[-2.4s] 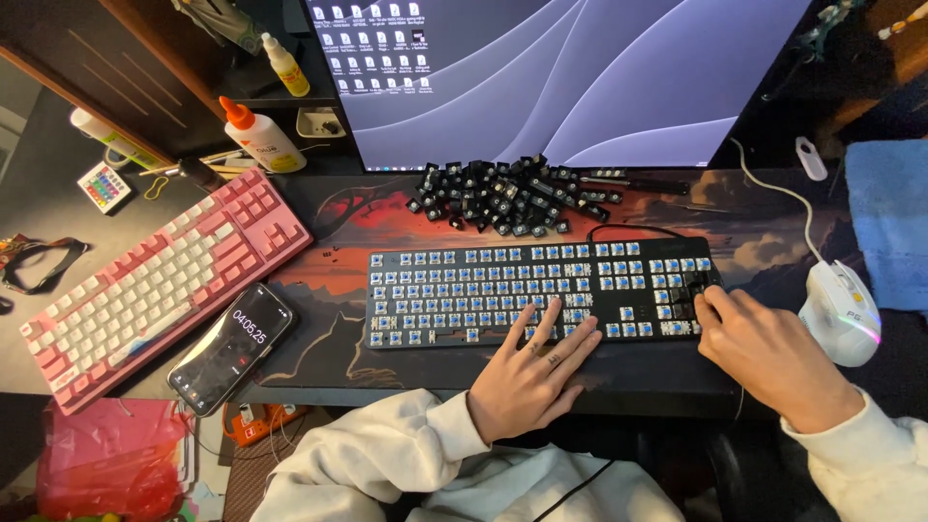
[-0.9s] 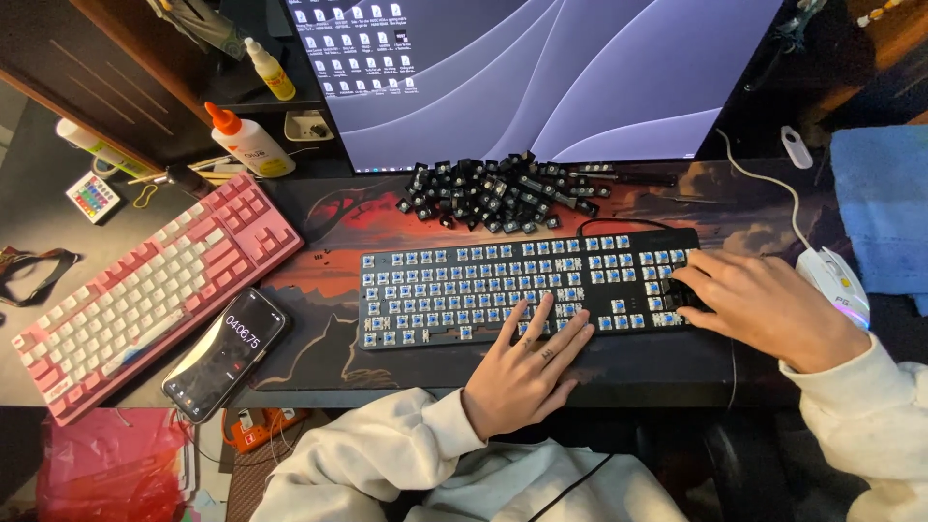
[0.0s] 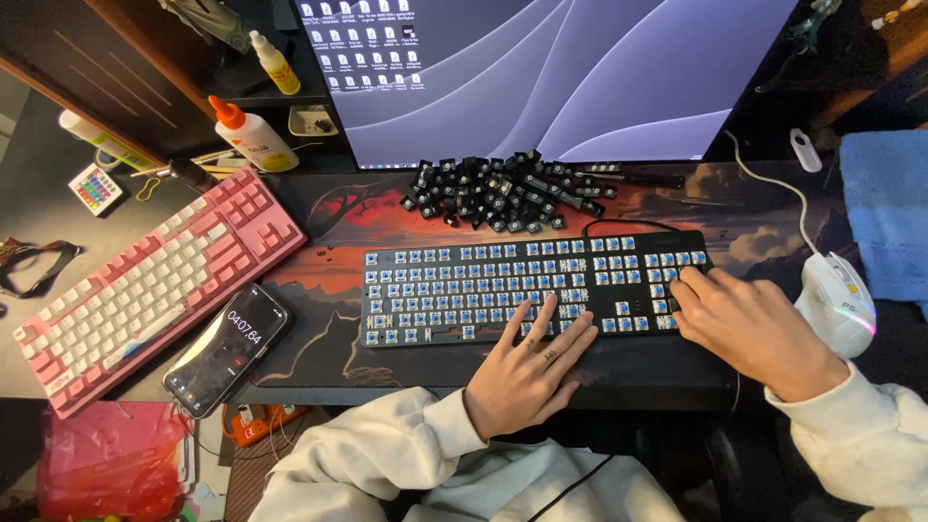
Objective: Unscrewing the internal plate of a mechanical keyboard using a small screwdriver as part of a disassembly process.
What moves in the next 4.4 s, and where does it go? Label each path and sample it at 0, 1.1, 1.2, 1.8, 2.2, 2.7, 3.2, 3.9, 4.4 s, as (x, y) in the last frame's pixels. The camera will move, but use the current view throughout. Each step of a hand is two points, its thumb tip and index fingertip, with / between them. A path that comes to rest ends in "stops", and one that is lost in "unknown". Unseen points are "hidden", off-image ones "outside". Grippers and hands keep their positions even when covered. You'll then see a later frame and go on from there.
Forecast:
right hand: (678, 308)/(692, 303) (669, 270)/(676, 256) (664, 250)/(646, 217) (677, 298)/(693, 278) (678, 286)/(695, 290) (664, 251)/(647, 212) (696, 325)/(695, 273) (699, 315)/(697, 282) (701, 306)/(709, 311)

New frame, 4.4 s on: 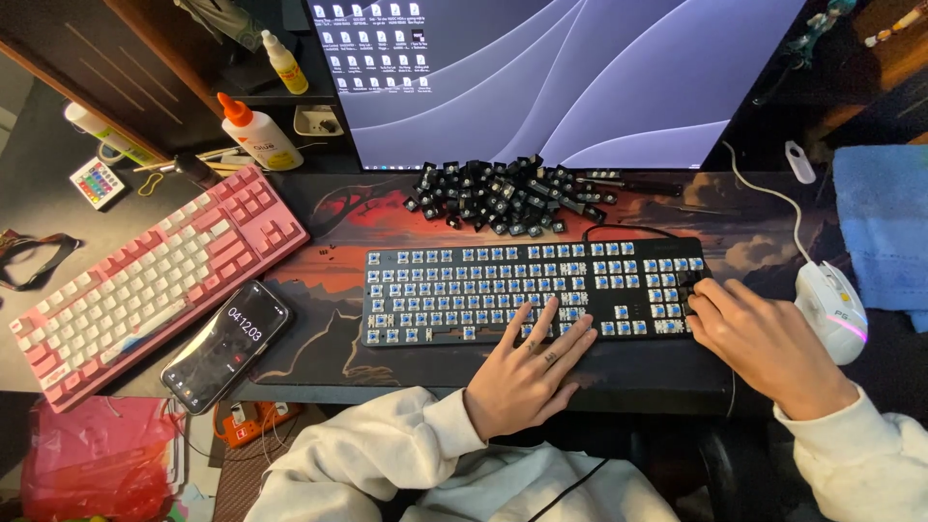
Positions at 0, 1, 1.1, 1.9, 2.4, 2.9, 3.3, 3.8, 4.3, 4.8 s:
black keycap: hidden hidden hidden hidden (691, 283) (638, 270) (591, 258) stops
right hand: (699, 311)/(707, 316) (680, 285)/(665, 247) (687, 301)/(684, 263) (689, 296)/(702, 292) (693, 296)/(706, 286) (674, 237)/(667, 213) (698, 302)/(695, 264) (694, 291)/(689, 268) (689, 280)/(700, 271) (640, 246)/(621, 206)

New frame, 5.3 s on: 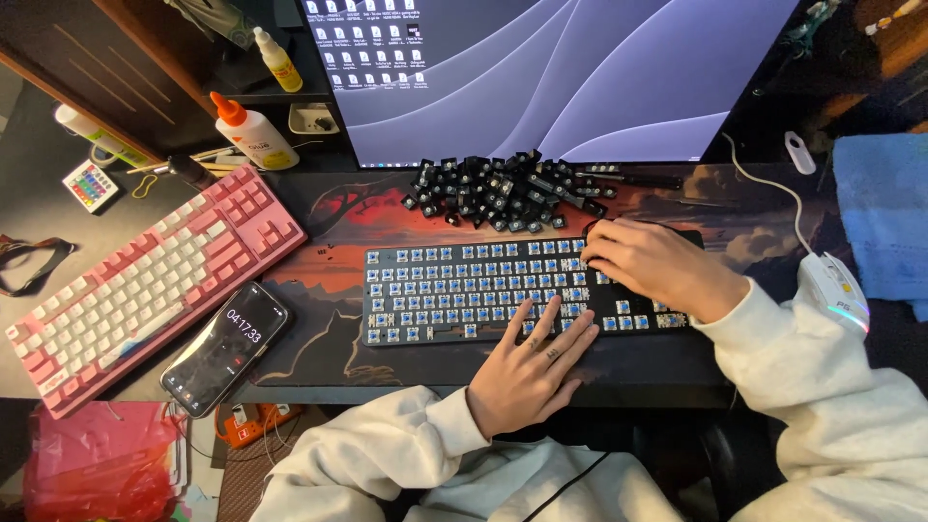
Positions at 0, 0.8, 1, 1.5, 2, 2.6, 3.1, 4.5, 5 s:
white wired mouse: (835, 294) (835, 294) (835, 294) (835, 294) (835, 294) (835, 294) (835, 294) (798, 300) (778, 284)
left hand: (585, 383)/(599, 328) (583, 384)/(597, 329) (583, 385)/(599, 330) (582, 384)/(598, 330) (581, 383)/(598, 330) (584, 385)/(598, 330) (584, 383)/(597, 329) (753, 321)/(744, 298) (745, 323)/(731, 301)
right hand: (593, 264)/(587, 256) (716, 335)/(702, 262) (717, 338)/(709, 281) (717, 323)/(707, 286) (717, 325)/(714, 291) (712, 332)/(717, 296) (730, 315)/(753, 259) (772, 292)/(773, 265) (771, 292)/(775, 261)

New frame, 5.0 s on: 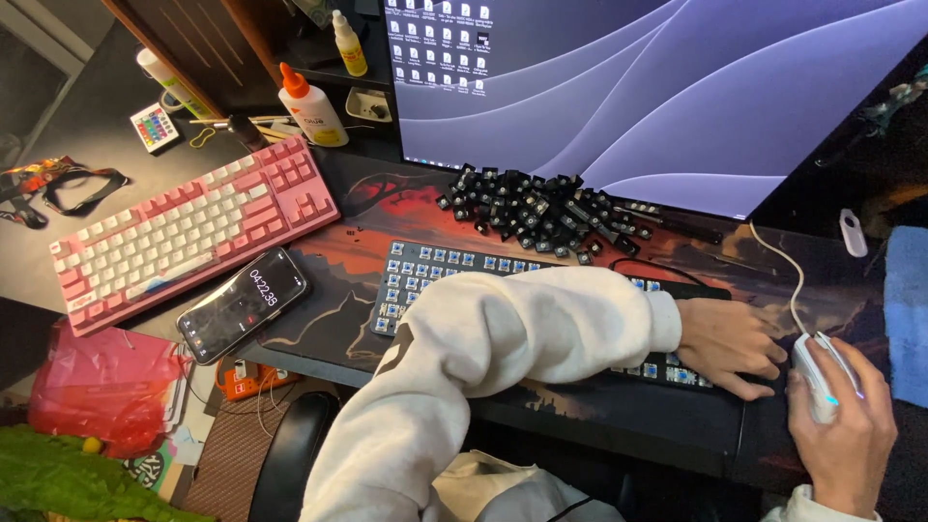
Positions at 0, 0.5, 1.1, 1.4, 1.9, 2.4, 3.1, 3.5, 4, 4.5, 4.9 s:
white wired mouse: (824, 376) (826, 378) (833, 379) (836, 379) (856, 385) (845, 388) (850, 386) (853, 385) (860, 391) stops
left hand: (767, 399)/(756, 372) (765, 402)/(751, 374) (761, 422)/(761, 386) (763, 411)/(751, 384) (789, 384)/(792, 352) (626, 269)/(651, 242) (695, 380)/(722, 358) (704, 364)/(730, 338) (704, 331)/(730, 312) (721, 332)/(754, 321) (747, 359)/(761, 335)
right hand: (803, 373)/(814, 342) (802, 373)/(815, 342) (806, 378)/(829, 341) (808, 378)/(832, 341) (826, 377)/(849, 347) (818, 381)/(829, 347) (823, 380)/(840, 348) (827, 380)/(850, 347) (833, 387)/(858, 351) stops

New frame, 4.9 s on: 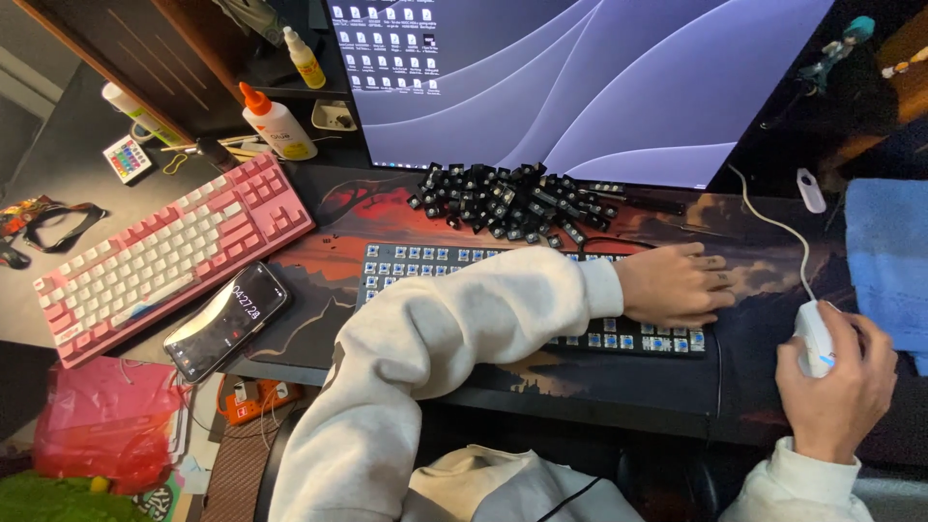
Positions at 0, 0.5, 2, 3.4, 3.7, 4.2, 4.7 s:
white wired mouse: (816, 339) (811, 340) (814, 336) (780, 320) (780, 320) hidden hidden
black-handled screwdriver: (648, 202) (648, 202) (648, 202) (648, 202) (648, 202) (648, 202) (692, 165)
left hand: (717, 322)/(729, 298) (745, 325)/(729, 301) (759, 318)/(736, 302) (414, 330)/(402, 230) (401, 344)/(389, 234) (408, 364)/(400, 253) (411, 358)/(393, 256)
right hand: (806, 345)/(822, 306) (803, 346)/(817, 307) (800, 346)/(820, 305) (682, 371)/(711, 274) (751, 360)/(737, 276) (688, 223)/(673, 191) (680, 173)/(682, 161)

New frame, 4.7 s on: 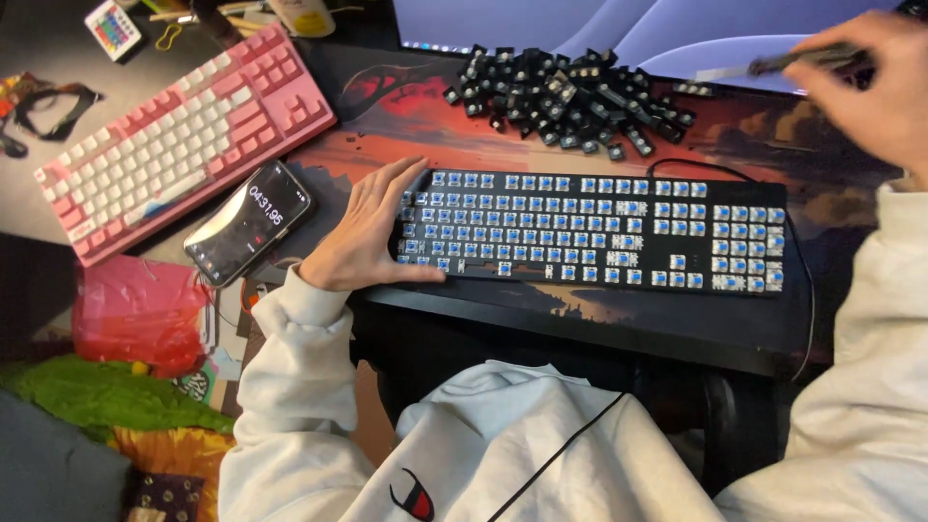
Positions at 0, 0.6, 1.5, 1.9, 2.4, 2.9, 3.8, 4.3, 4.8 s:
black keyboard with blue switches: (589, 231) (567, 228) (579, 227) (580, 227) (590, 223) (580, 227) stops
black-handled screwdriver: (805, 59) (437, 102) (725, 145) (744, 138) stops
thin dark tweezers: hidden hidden hidden hidden (769, 80) (435, 140) (432, 146) (430, 148) (414, 142)
left hand: (442, 277)/(425, 162) (391, 195)/(403, 173) (401, 192)/(401, 160) (402, 194)/(398, 162) (407, 192)/(401, 158) (404, 193)/(411, 182) (404, 191)/(411, 174) (405, 192)/(415, 166) (396, 188)/(402, 161)
right hand: (782, 71)/(787, 55) (431, 116)/(442, 96) (736, 165)/(725, 135) (801, 158)/(789, 134) (759, 102)/(772, 84) (447, 146)/(441, 133) (445, 149)/(433, 148) (443, 146)/(435, 147) (431, 136)/(425, 134)

